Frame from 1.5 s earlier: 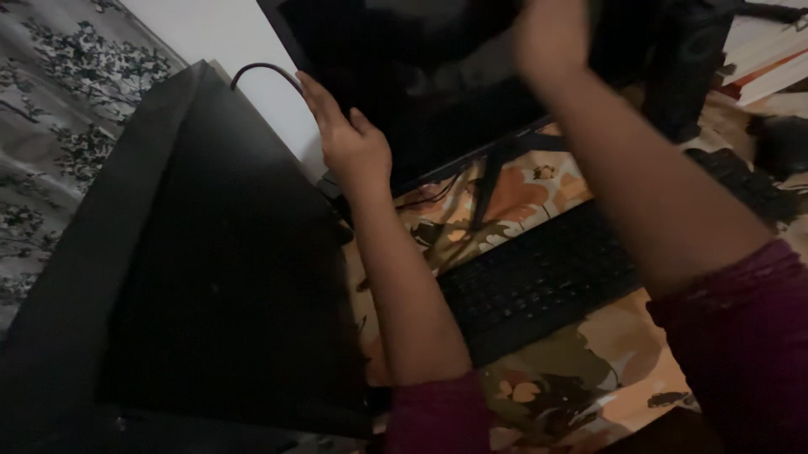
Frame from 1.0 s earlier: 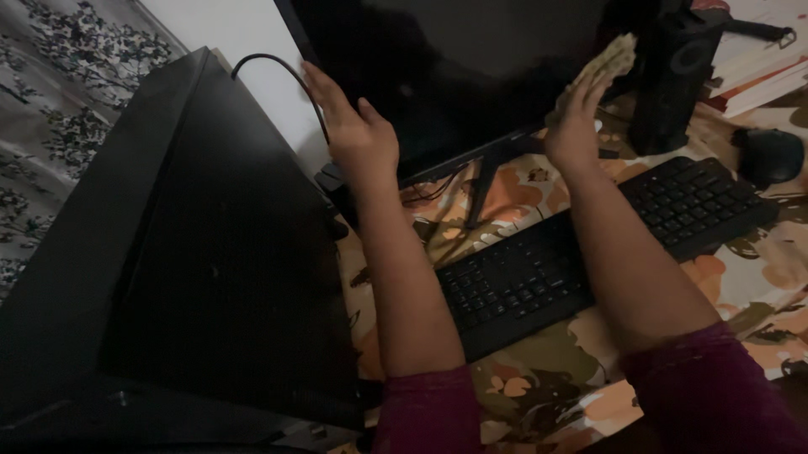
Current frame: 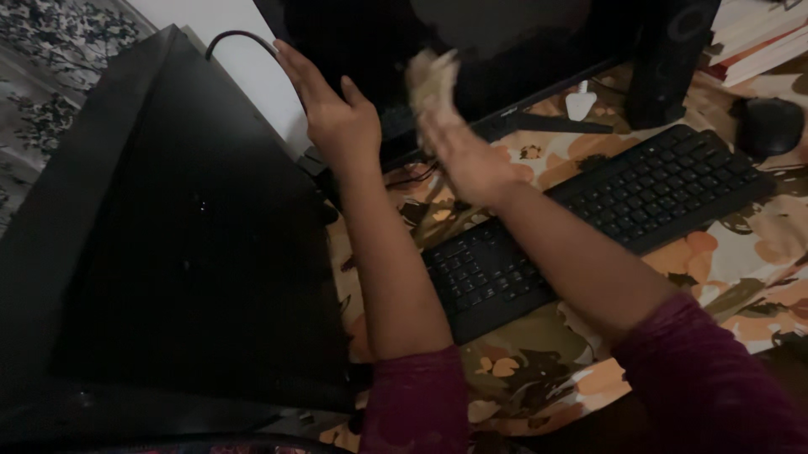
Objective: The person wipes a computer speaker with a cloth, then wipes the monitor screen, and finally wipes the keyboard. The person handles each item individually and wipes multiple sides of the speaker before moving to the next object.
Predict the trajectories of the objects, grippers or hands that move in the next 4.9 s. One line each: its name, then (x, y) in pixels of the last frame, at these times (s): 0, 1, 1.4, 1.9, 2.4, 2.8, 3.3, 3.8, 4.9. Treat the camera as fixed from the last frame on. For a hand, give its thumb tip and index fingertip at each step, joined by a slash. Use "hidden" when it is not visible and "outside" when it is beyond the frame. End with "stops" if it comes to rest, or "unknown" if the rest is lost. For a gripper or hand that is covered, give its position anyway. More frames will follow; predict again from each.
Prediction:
yellow and pink cloth: (432, 86) (561, 43) (529, 93) (503, 118) (486, 115) (483, 111) (493, 118) (571, 169) (621, 176)
black computer mouse: (770, 126) (770, 126) (770, 126) (770, 126) (770, 126) (770, 126) (770, 126) (770, 126) outside
tall black speaker: (670, 57) (670, 57) (670, 57) (670, 57) (682, 57) (748, 56) (714, 71) (704, 82) (706, 76)
left hand: (342, 78)/(275, 41) (345, 79)/(279, 42) (348, 74)/(278, 48) (495, 142)/(524, 65) (464, 125)/(497, 81) (471, 119)/(492, 75) (475, 127)/(505, 81) (583, 193)/(562, 144) (619, 182)/(614, 151)
right hand: (470, 156)/(437, 107) (537, 116)/(530, 54) (507, 127)/(502, 93) (543, 88)/(544, 74) (644, 102)/(710, 55) (713, 83)/(794, 46) (693, 96)/(758, 60) (661, 130)/(720, 94) (780, 110)/(803, 89)

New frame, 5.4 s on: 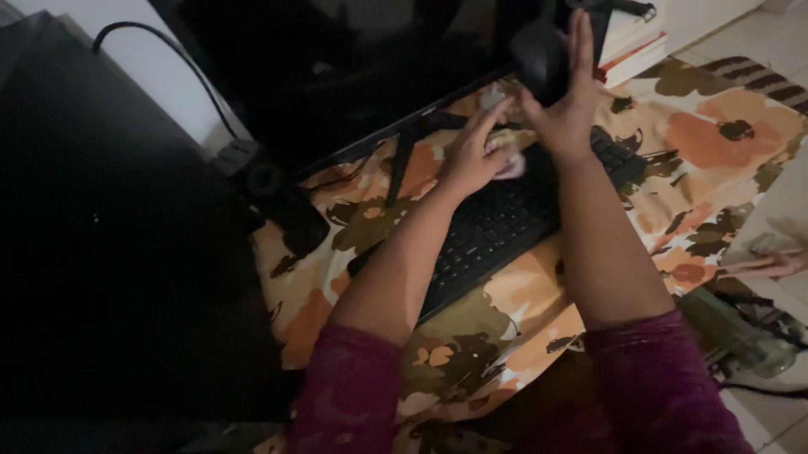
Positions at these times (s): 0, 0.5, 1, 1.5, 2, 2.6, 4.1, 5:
yellow and pink cloth: (506, 156) (474, 164) (448, 117) (503, 111) (488, 126) (470, 144) (442, 167) (447, 163)
black computer mouse: (540, 57) (445, 94) (388, 72) (399, 91) (441, 113) (419, 168) (401, 172) (406, 165)
left hand: (511, 146)/(507, 96) (474, 115)/(476, 117) (418, 88)/(423, 77) (410, 80)/(444, 61) (424, 99)/(469, 91) (397, 137)/(412, 125) (402, 133)/(429, 144) (389, 136)/(416, 132)
right hand: (525, 84)/(590, 24) (465, 122)/(528, 48) (441, 128)/(446, 97) (489, 111)/(488, 118) (477, 140)/(490, 135) (467, 138)/(462, 113) (433, 163)/(432, 147) (437, 162)/(439, 147)

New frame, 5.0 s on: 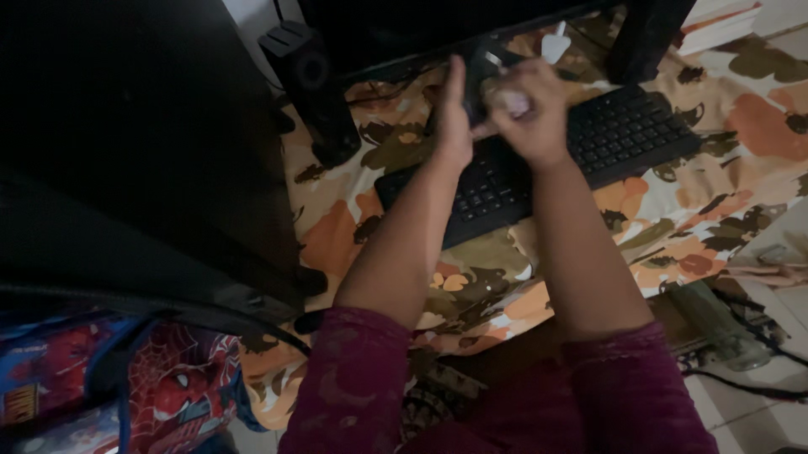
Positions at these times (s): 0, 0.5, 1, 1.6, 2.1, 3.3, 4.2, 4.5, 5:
yellow and pink cloth: (509, 102) (521, 92) (530, 91) (510, 113) (512, 111) (521, 106) stops
left hand: (453, 63)/(480, 67) (453, 57)/(486, 78) (454, 56)/(491, 80) (438, 58)/(478, 76) (450, 59)/(469, 54) (455, 57)/(484, 58) stops
right hand: (498, 100)/(506, 83) (503, 93)/(507, 75) (516, 89)/(517, 60) (492, 115)/(485, 86) (494, 115)/(488, 82) (501, 107)/(498, 84) (501, 104)/(500, 71) (499, 106)/(496, 76) (501, 109)/(497, 79)

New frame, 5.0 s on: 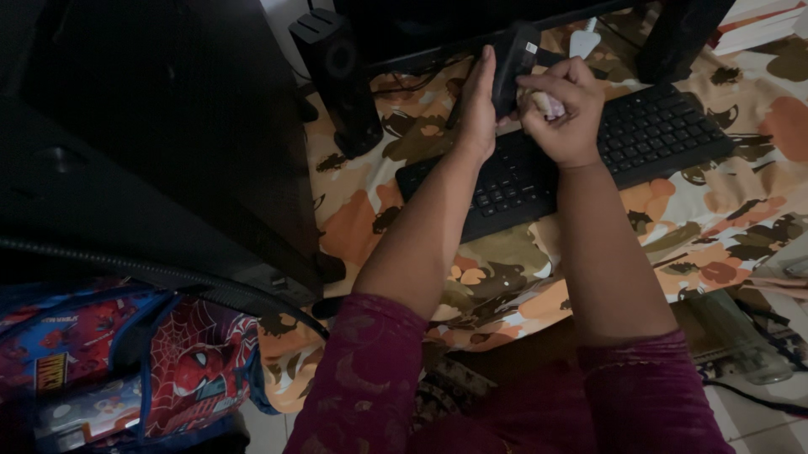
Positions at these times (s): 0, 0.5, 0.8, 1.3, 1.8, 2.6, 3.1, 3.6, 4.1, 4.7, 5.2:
yellow and pink cloth: (545, 105) (536, 106) (576, 85) (584, 82) (575, 82) (602, 74) (546, 99) (589, 82) (576, 85) (564, 94) (574, 91)
black computer mouse: (514, 68) (522, 66) (533, 84) (538, 77) (534, 62) (546, 78) (518, 50) (546, 68) (538, 63) stops
left hand: (485, 51)/(515, 59) (498, 57)/(515, 49) (517, 57)/(534, 65) (517, 56)/(532, 54) (540, 68)/(527, 30) (543, 75)/(537, 41) (517, 59)/(502, 20) (547, 79)/(539, 33) (544, 79)/(531, 32) (537, 89)/(526, 36) (539, 90)/(530, 37)
right hand: (526, 107)/(525, 77) (527, 97)/(536, 79) (559, 79)/(568, 62) (566, 73)/(578, 54) (559, 75)/(569, 54) (585, 65)/(597, 47) (530, 94)/(533, 74) (571, 75)/(578, 59) (562, 79)/(571, 57) (552, 86)/(558, 67) (562, 83)/(566, 67)

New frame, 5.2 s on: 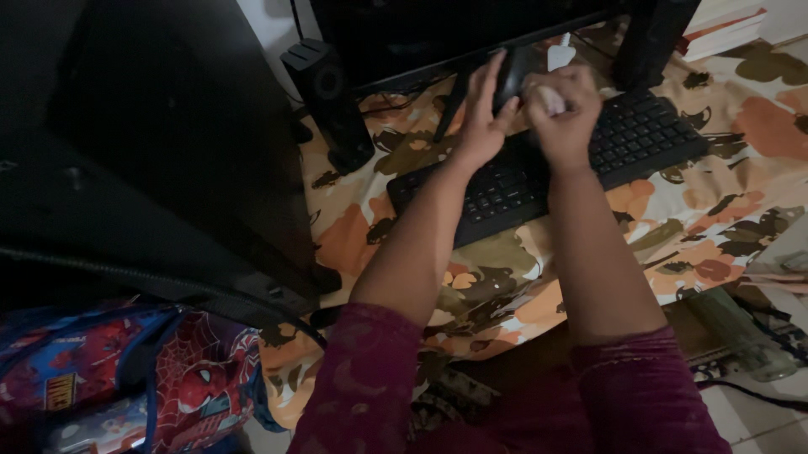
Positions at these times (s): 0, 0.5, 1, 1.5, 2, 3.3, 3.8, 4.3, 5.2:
yellow and pink cloth: (549, 100) (586, 87) (594, 83) (601, 84) (566, 86) (534, 94) (548, 84) (548, 86) (557, 92)
black computer mouse: (515, 76) (541, 93) (551, 93) (558, 98) (531, 88) (488, 65) (502, 68) (516, 79) (518, 100)
left hand: (517, 101)/(504, 53) (533, 119)/(539, 67) (526, 120)/(553, 72) (531, 119)/(562, 77) (536, 113)/(531, 59) (502, 73)/(474, 36) (471, 65)/(460, 58) (509, 78)/(510, 54) (532, 103)/(533, 58)
right hand: (537, 93)/(540, 78) (566, 76)/(570, 65) (579, 70)/(579, 68) (596, 71)/(586, 69) (555, 77)/(562, 55) (505, 101)/(524, 69) (516, 99)/(542, 55) (533, 90)/(543, 51) (544, 89)/(556, 78)

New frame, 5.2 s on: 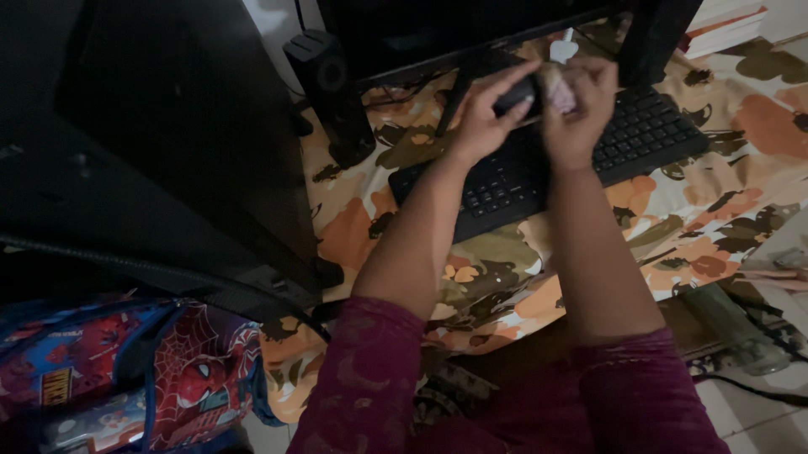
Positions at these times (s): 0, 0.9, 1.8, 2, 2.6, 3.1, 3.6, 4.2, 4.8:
yellow and pink cloth: (557, 90) (577, 77) (509, 103) (521, 92) (511, 105) (525, 101) (555, 88) (534, 97) (516, 114)
black computer mouse: (518, 97) (529, 81) (513, 68) (510, 66) (514, 64) (512, 78) (519, 94) (507, 82) (501, 81)
left hand: (532, 101)/(533, 55) (510, 75)/(518, 52) (478, 70)/(492, 54) (481, 68)/(496, 53) (480, 67)/(500, 68) (488, 66)/(502, 77) (506, 74)/(518, 82) (482, 65)/(499, 83) (474, 68)/(496, 89)
right hand: (545, 87)/(556, 75) (569, 79)/(580, 57) (506, 112)/(502, 92) (514, 102)/(512, 82) (506, 116)/(504, 87) (517, 105)/(515, 84) (538, 84)/(547, 68) (521, 102)/(525, 83) (507, 112)/(506, 97)

